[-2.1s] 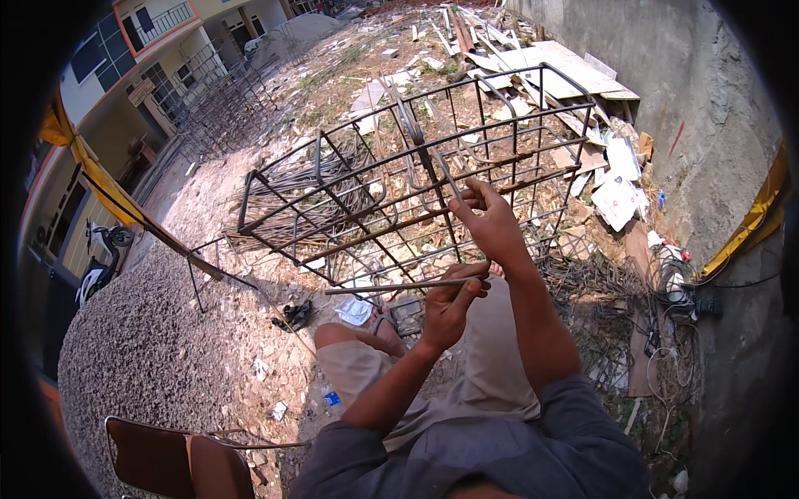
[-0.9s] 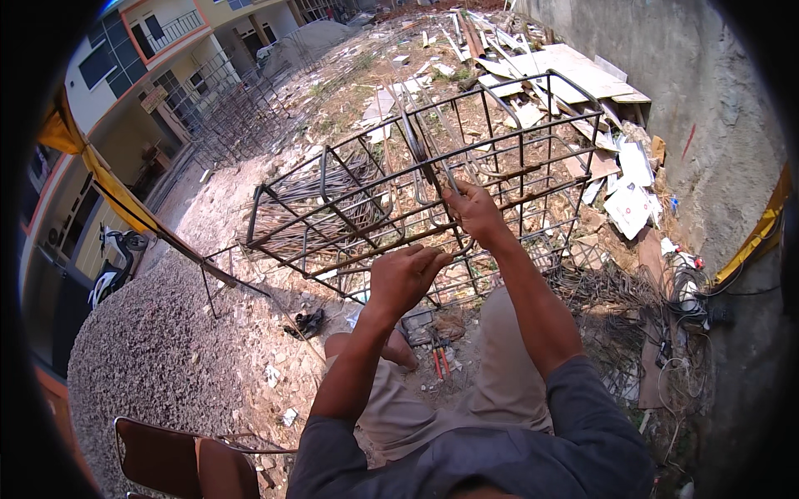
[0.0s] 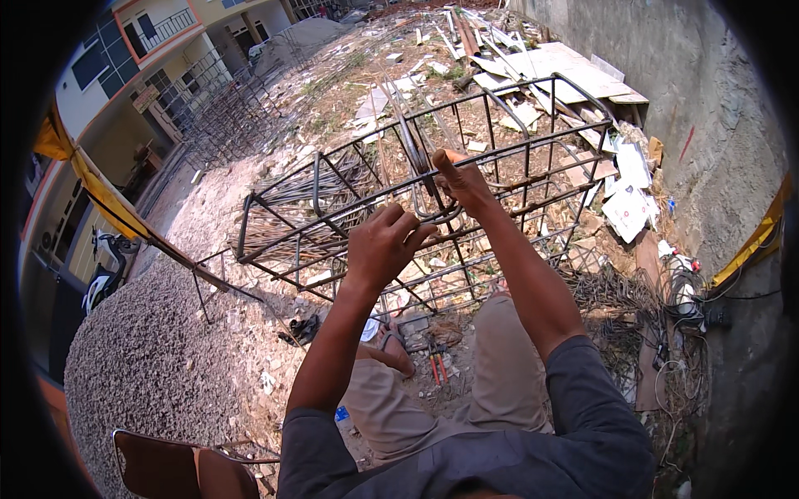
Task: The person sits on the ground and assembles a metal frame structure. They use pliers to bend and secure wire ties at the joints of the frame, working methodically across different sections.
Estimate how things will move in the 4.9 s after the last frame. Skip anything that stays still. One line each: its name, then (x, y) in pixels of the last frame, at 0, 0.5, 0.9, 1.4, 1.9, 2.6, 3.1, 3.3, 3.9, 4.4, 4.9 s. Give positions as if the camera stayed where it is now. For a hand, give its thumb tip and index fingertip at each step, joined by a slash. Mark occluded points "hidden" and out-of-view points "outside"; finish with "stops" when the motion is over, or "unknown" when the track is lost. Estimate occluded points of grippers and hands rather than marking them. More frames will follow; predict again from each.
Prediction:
bent rectangular rebar stirrup: (406, 193) (403, 187) (400, 178) (404, 176) (403, 184) (412, 182) (405, 185) (403, 185) (411, 180) (426, 186) (420, 183)
left hand: (432, 229)/(409, 230) (422, 215)/(402, 182) (416, 203)/(404, 176) (418, 202)/(401, 185) (417, 203)/(399, 187) (418, 205)/(403, 188) (420, 209)/(402, 189) (422, 209)/(404, 185) (429, 208)/(416, 187) (442, 206)/(423, 187) (435, 204)/(414, 190)
right hand: (433, 155)/(427, 171) (424, 140)/(422, 156) (424, 145)/(417, 153) (425, 157)/(423, 174) (440, 132)/(444, 144) (440, 185)/(444, 182) (429, 151)/(436, 152) (428, 142)/(434, 150) (430, 148)/(434, 155) (438, 151)/(452, 157) (431, 150)/(438, 162)

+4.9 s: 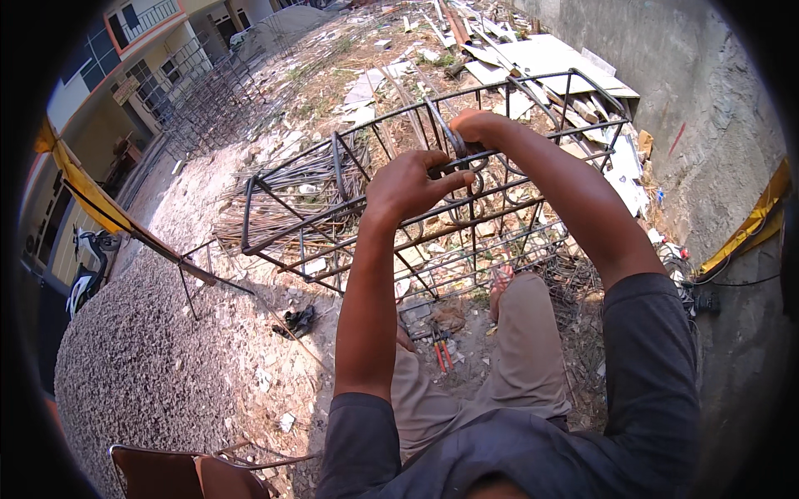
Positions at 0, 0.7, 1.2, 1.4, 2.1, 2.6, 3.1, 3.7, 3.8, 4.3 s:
bent rectangular rebar stirrup: (444, 165) (441, 164) (445, 164) (445, 165) (448, 162) (431, 165) (444, 172) (441, 166) (440, 166) (421, 168)
left hand: (470, 185)/(442, 172) (468, 183)/(441, 173) (470, 185)/(439, 179) (474, 187)/(437, 183) (472, 181)/(431, 182) (451, 184)/(427, 172) (464, 184)/(439, 178) (454, 183)/(434, 171) (454, 184)/(434, 170) (445, 185)/(430, 179)
right hand: (452, 132)/(458, 145) (453, 130)/(458, 141) (456, 125)/(461, 136) (458, 123)/(463, 136) (454, 112)/(460, 127) (442, 115)/(439, 128) (449, 118)/(451, 132) (444, 110)/(442, 128) (444, 111)/(440, 126) (426, 116)/(429, 127)

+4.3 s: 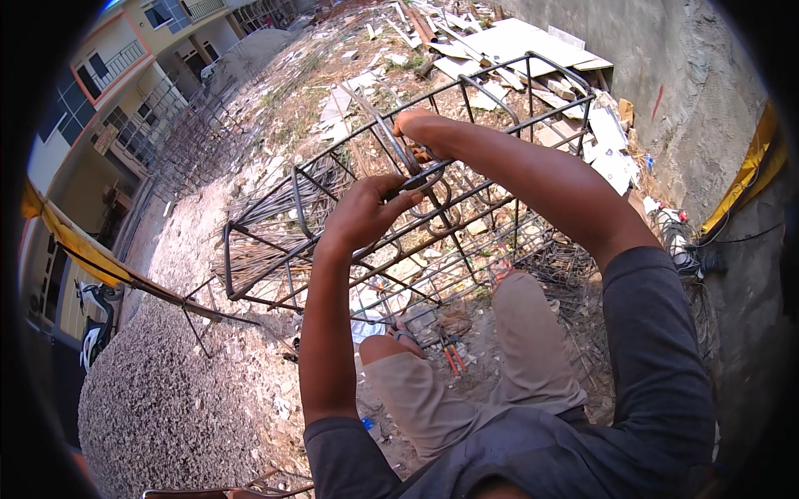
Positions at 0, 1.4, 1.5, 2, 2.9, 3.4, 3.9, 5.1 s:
right hand: (395, 127)/(400, 137) (402, 119)/(405, 132) (398, 120)/(404, 134) (386, 124)/(393, 136) (377, 153)/(384, 153) (377, 152)/(384, 151) (370, 142)/(390, 147) (373, 125)/(388, 140)

